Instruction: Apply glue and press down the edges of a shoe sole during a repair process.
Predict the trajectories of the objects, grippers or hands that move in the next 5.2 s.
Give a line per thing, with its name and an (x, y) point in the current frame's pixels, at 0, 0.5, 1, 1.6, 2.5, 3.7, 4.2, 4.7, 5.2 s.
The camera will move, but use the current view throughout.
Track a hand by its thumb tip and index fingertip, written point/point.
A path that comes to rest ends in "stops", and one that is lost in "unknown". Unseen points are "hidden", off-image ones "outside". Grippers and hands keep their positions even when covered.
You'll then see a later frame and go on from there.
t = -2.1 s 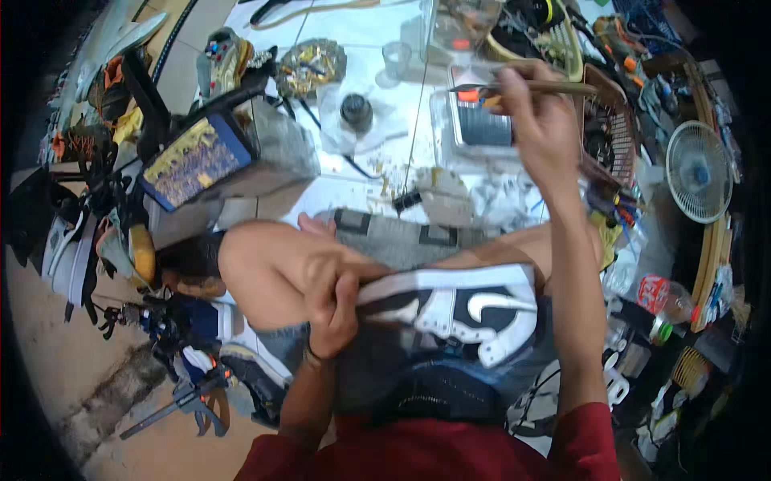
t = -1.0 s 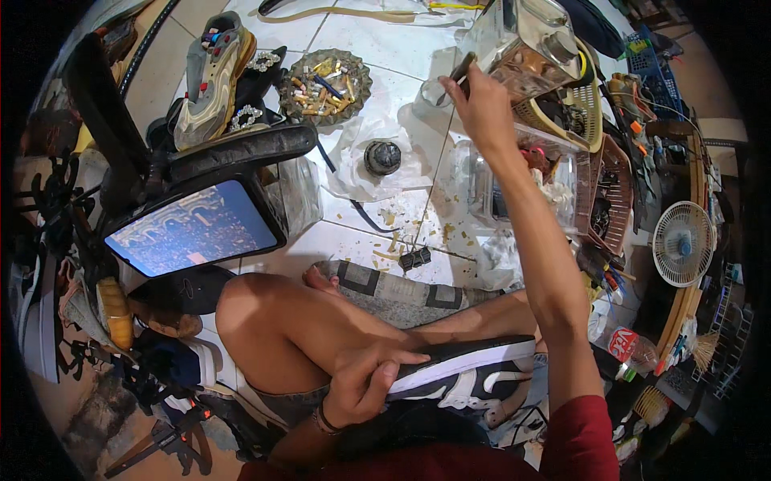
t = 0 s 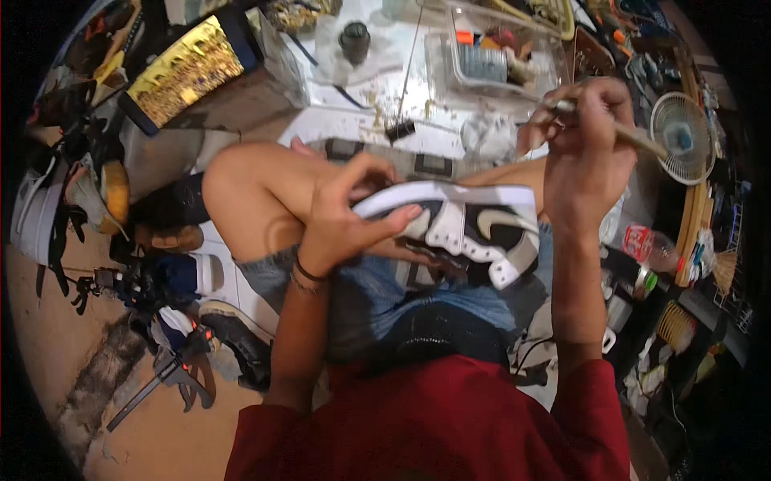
black and white sneaker: (458, 225) (443, 219) (428, 208) (428, 212) (432, 219) stops
wooden-handled blade tool: (602, 124) (509, 195) (496, 201) (497, 207) (498, 210) stops
left hand: (411, 209)/(395, 179) (420, 204)/(401, 184) (413, 186)/(403, 166) (418, 193)/(409, 168) (420, 202)/(409, 174) (417, 205)/(408, 173) stops
right hand: (586, 95)/(569, 94) (477, 186)/(482, 174) (462, 190)/(478, 190) (453, 191)/(467, 188) (469, 199)/(476, 197) (453, 197)/(460, 195) (456, 200)/(462, 196) (455, 203)/(459, 199) (463, 203)/(466, 199)

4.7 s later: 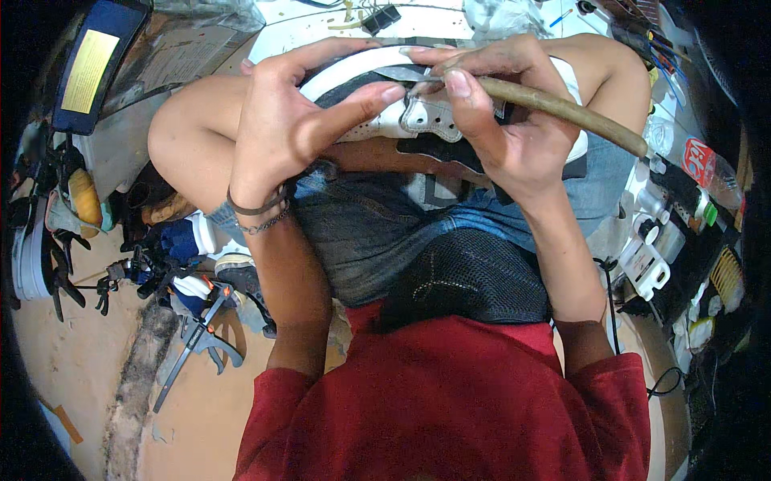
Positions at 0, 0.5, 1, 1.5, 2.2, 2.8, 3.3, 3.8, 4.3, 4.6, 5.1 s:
black and white sneaker: (436, 115) (439, 116) (462, 107) (447, 105) (446, 115) (445, 116) (441, 113) stops
wooden-handled blade tool: (520, 95) (522, 93) (556, 108) (533, 106) (516, 106) (531, 111) (531, 101) (524, 107) stops
left hand: (396, 97)/(377, 56) (398, 97)/(379, 57) (428, 98)/(414, 66) (417, 103)/(398, 62) (407, 104)/(391, 70) (406, 103)/(383, 62) stops
right hand: (449, 77)/(457, 72) (463, 76)/(470, 72) (501, 85)/(503, 80) (490, 84)/(494, 89) (465, 92)/(465, 87) (465, 84)/(469, 86) (462, 76)/(469, 76) (456, 83)/(466, 80) stops

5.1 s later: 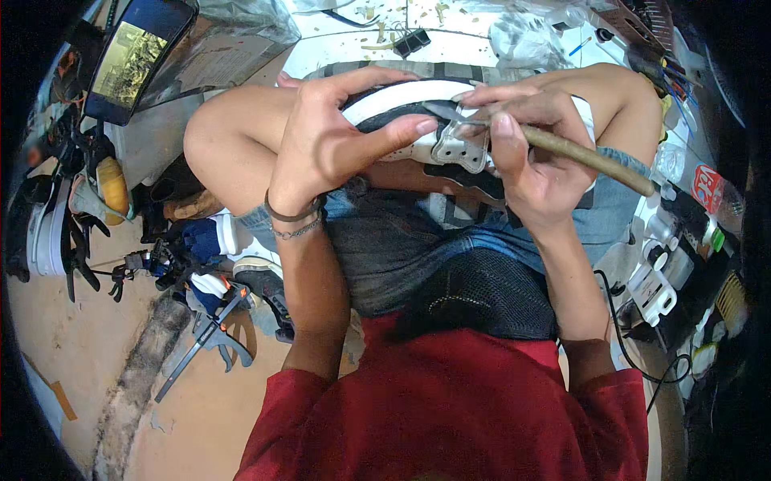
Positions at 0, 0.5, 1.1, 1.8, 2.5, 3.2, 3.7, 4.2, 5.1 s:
wooden-handled blade tool: (542, 138) (537, 138) (547, 128) (547, 131) (541, 140) (547, 138) (546, 140) (546, 137) (559, 139)
left hand: (430, 127)/(415, 89) (430, 124)/(417, 90) (433, 126)/(414, 89) (430, 126)/(412, 89) (431, 126)/(413, 90) (433, 126)/(416, 91) (432, 126)/(414, 89) (433, 128)/(417, 87) (394, 56)/(414, 55)
right hand: (483, 113)/(493, 115) (482, 111)/(488, 109) (489, 107)/(498, 107) (487, 111)/(497, 110) (484, 110)/(494, 112) (488, 111)/(496, 106) (481, 113)/(493, 112) (484, 111)/(497, 112) (514, 120)/(515, 107)

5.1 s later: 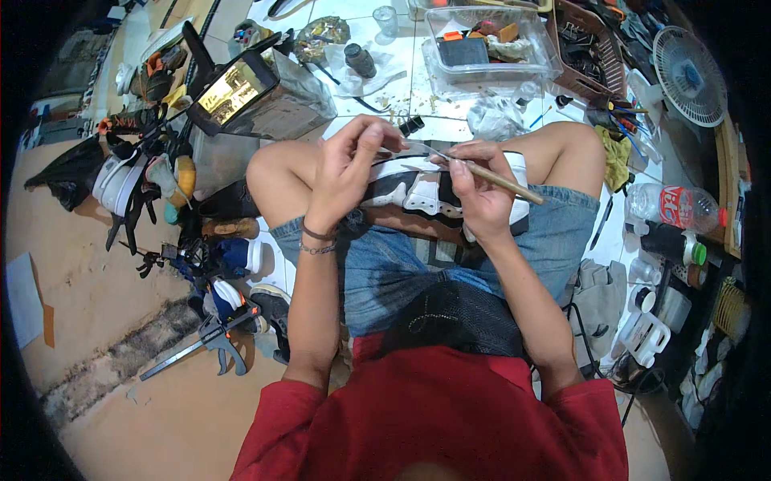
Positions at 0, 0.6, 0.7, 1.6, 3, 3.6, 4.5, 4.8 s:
black and white sneaker: (434, 189) (434, 189) (434, 189) (475, 208) (455, 216) (455, 216) (446, 204) (444, 187)
wooden-handled blade tool: (484, 173) (482, 162) (480, 157) (391, 10) outside outside (496, 148) (486, 106)
left hand: (380, 129)/(395, 130) (423, 134)/(410, 138) (421, 129)/(406, 134) (400, 182)/(397, 178) (382, 149)/(378, 160) (375, 124)/(379, 139) (412, 194)/(392, 170) (412, 168)/(390, 150)
right hand: (450, 164)/(453, 157) (452, 155)/(451, 146) (455, 150)/(453, 141) (387, 16)/(397, 9) outside outside (480, 137)/(468, 130) (456, 109)/(457, 100)

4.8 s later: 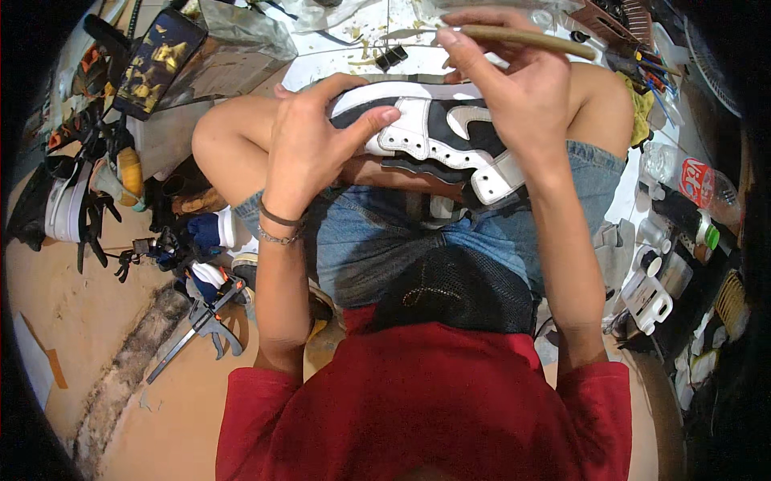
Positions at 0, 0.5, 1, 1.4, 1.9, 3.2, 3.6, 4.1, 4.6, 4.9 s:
wooden-handled blade tool: (496, 34) (490, 94) (487, 93) (484, 98) (497, 101) (477, 110) (480, 101) (496, 100) (484, 107) (484, 117)
left hand: (392, 116)/(362, 92) (396, 104)/(367, 83) (398, 104)/(376, 79) (396, 105)/(374, 80) (391, 112)/(373, 83) (392, 115)/(372, 83) (391, 118)/(371, 85) (398, 124)/(372, 91) stops
right hand: (452, 36)/(452, 24) (445, 83)/(458, 81) (447, 84)/(462, 86) (435, 88)/(449, 86) (449, 90)/(461, 87) (425, 94)/(445, 98) (426, 93)/(441, 92) (453, 88)/(460, 88) (437, 99)/(452, 98) (432, 100)/(452, 100)

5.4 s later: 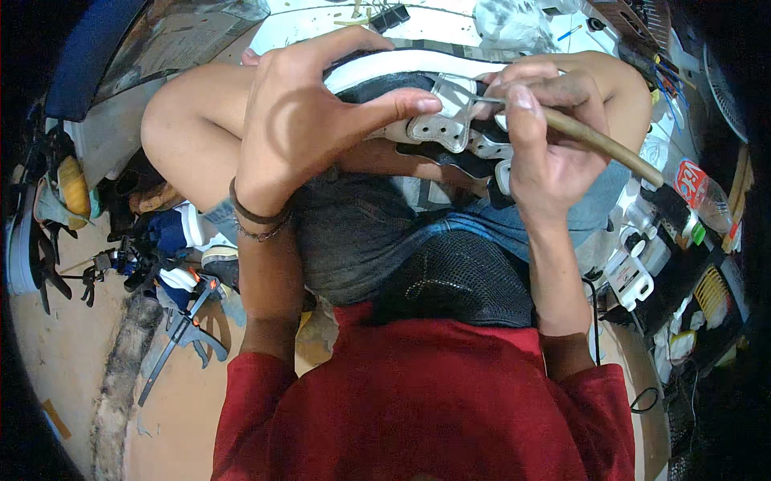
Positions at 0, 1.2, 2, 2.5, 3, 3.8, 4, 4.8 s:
black and white sneaker: (455, 118) (450, 120) (446, 125) (443, 126) (443, 129) (454, 117) (477, 137) (477, 137)
wooden-handled blade tool: (557, 120) (540, 122) (538, 116) (533, 120) (532, 118) (564, 90) (570, 88) (613, 48)
left hand: (425, 106)/(386, 57) (420, 99)/(386, 48) (413, 108)/(385, 54) (416, 111)/(390, 59) (412, 112)/(390, 58) (418, 86)/(388, 68) (456, 51)/(423, 39) outside
right hand: (498, 81)/(517, 90) (478, 91)/(500, 89) (465, 85)/(482, 89) (454, 87)/(470, 85) (457, 88)/(473, 91) (534, 67)/(528, 66) (559, 62)/(551, 54) (558, 17)/(540, 6)

